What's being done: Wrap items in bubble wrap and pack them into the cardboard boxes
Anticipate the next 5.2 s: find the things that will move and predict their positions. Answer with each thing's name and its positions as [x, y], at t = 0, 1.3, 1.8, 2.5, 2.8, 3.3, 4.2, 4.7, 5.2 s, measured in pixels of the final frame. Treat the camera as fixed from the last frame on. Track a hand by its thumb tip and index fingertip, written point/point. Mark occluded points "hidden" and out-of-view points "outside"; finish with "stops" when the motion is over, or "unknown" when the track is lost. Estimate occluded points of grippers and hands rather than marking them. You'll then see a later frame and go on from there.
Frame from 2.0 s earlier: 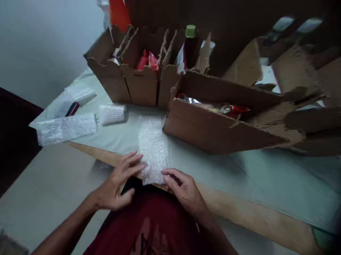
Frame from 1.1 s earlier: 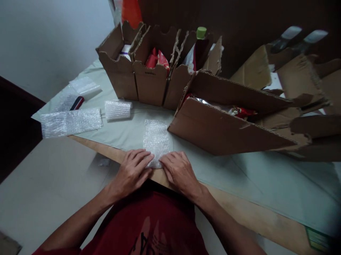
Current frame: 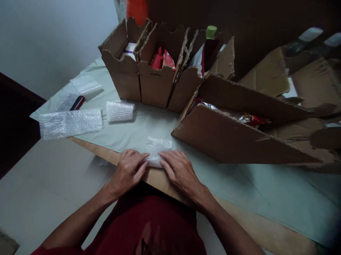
bubble wrap sheet: [157, 153] outside [240, 149] [244, 73] stops
cardboard box with cracker packet: [242, 125] [234, 131] [235, 132] [242, 134] [236, 135] outside [218, 131] [237, 108] [258, 63]
left hand: [145, 160]/[149, 155] [212, 132]/[242, 110] [208, 133]/[227, 133] [190, 144]/[182, 110] [193, 159]/[183, 128] [244, 190]/[219, 125] [198, 204]/[203, 173] [234, 183]/[241, 146] [220, 166]/[222, 140]

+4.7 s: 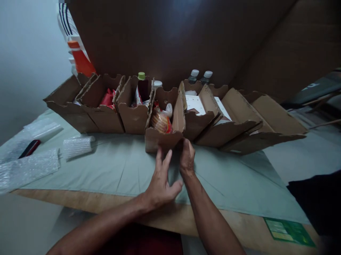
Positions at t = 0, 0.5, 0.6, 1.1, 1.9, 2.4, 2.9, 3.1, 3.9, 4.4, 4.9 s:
bubble wrap sheet: [79, 147] [79, 147] [79, 147] [79, 147] [79, 147] [80, 145] [105, 167] [127, 187] [143, 195] [146, 180] [142, 176]
cardboard box with cracker packet: [165, 122] [169, 92] stops
cardboard box with red and white pouch: [135, 106] [135, 106] [135, 106] [128, 118] [170, 150] [180, 133] stops
left hand: [179, 182]/[172, 150] [166, 170]/[162, 148] [150, 180]/[151, 162] [102, 187]/[107, 178] [138, 166]/[138, 151] [97, 152]/[82, 137] [94, 164]/[102, 161] [122, 180]/[129, 179] [118, 195]/[127, 177] [105, 163]/[110, 150] [127, 179]/[133, 175]
right hand: [186, 139]/[176, 136] [178, 137]/[174, 135] [163, 131]/[161, 121] [139, 138]/[134, 139] [183, 174]/[185, 166] [188, 173]/[189, 166] [154, 197]/[155, 175] [129, 195]/[128, 172] [146, 194]/[148, 185] [193, 180]/[191, 182] [139, 180]/[131, 171]

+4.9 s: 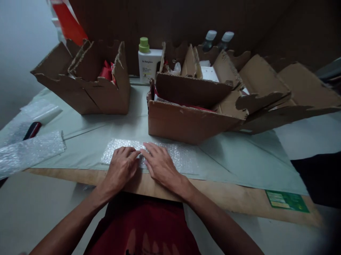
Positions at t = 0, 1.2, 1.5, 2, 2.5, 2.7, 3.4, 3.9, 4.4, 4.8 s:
bubble wrap sheet: [149, 155] [149, 172] [136, 165] [137, 144] [138, 141] [136, 147] [137, 150] [138, 158] [139, 162] [153, 182]
left hand: [135, 158]/[141, 154] [118, 131]/[121, 124] [125, 128]/[127, 113] [120, 164]/[122, 151] [122, 158]/[120, 142] [120, 171]/[125, 159] [122, 161]/[125, 151] [123, 159]/[125, 148] [128, 167]/[132, 159] [153, 184]/[157, 178]
right hand: [147, 158]/[139, 151] [174, 193]/[174, 168] [138, 214]/[134, 195] [151, 169]/[153, 150] [141, 165]/[135, 164] [139, 165]/[133, 165] [139, 164]/[135, 155] [141, 161]/[138, 153] [137, 166]/[135, 163] [161, 182]/[155, 180]

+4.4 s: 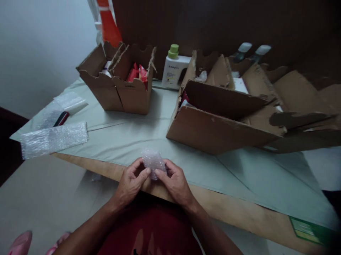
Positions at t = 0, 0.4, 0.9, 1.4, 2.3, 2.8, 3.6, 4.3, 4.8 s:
bubble wrap sheet: [153, 164] [168, 187] [182, 148] [192, 118] [196, 115] [161, 78] stops
cardboard box with red and white pouch: [221, 119] [221, 119] [230, 122] [231, 121] [236, 122] [243, 122] [174, 135] [167, 136] [149, 118]
left hand: [149, 168]/[151, 161] [171, 189]/[177, 184] [211, 126]/[209, 121] [215, 129]/[212, 127] [211, 125]/[205, 121] [211, 124]/[222, 102] [144, 153]/[136, 133] [149, 171]/[132, 146] unknown
right hand: [157, 168]/[154, 165] [181, 188]/[175, 186] unknown

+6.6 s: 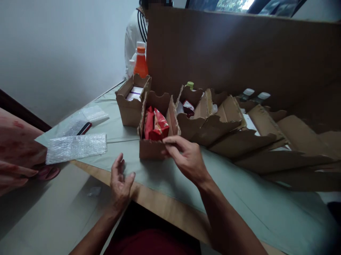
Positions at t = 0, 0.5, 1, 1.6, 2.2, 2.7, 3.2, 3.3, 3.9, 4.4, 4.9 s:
bubble wrap sheet: [77, 148] [77, 148] [77, 148] [77, 148] [138, 158] [193, 187] [192, 190] [200, 195] [196, 215] [184, 204] [196, 209]
cardboard box with red snack bags: [158, 127] [193, 159] [203, 146] [208, 145] stops
left hand: [132, 170]/[121, 155] [151, 169]/[140, 145] [167, 150]/[165, 137] [129, 157]/[127, 146] [139, 171]/[144, 165] [169, 190]/[176, 183] [167, 178]/[166, 179] [171, 182]/[171, 183] [171, 168]/[170, 162] [160, 237]/[174, 208] [164, 191]/[168, 186]
right hand: [168, 143]/[163, 142] [227, 200]/[230, 176] [211, 169]/[214, 162] [204, 182]/[203, 174] [198, 192]/[194, 182] [221, 195]/[216, 186] [221, 203]/[211, 201] [238, 210]/[227, 206] [227, 188]/[224, 180] [219, 252]/[201, 231] [224, 220]/[218, 219]

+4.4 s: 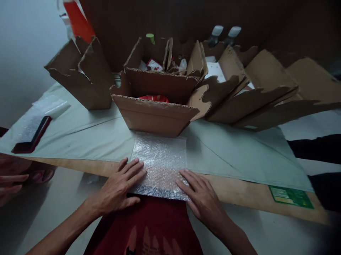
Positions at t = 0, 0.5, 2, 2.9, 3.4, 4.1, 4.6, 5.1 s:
bubble wrap sheet: [159, 166] [163, 169] [153, 162] [155, 168] [137, 163] [148, 152] [129, 154] [121, 155]
left hand: [139, 197]/[148, 172] [135, 161]/[139, 156] [116, 156]/[130, 151] [131, 155]/[130, 156] [116, 147]/[118, 146] [125, 153]/[125, 156] [119, 139]/[122, 132] [123, 181]/[129, 170]
right hand: [191, 194]/[175, 183] [190, 169]/[186, 170] [172, 178]/[167, 173] [175, 165]/[174, 165] [162, 168]/[158, 152] [173, 149]/[171, 153] [149, 170]/[142, 156] [139, 169]/[137, 170]

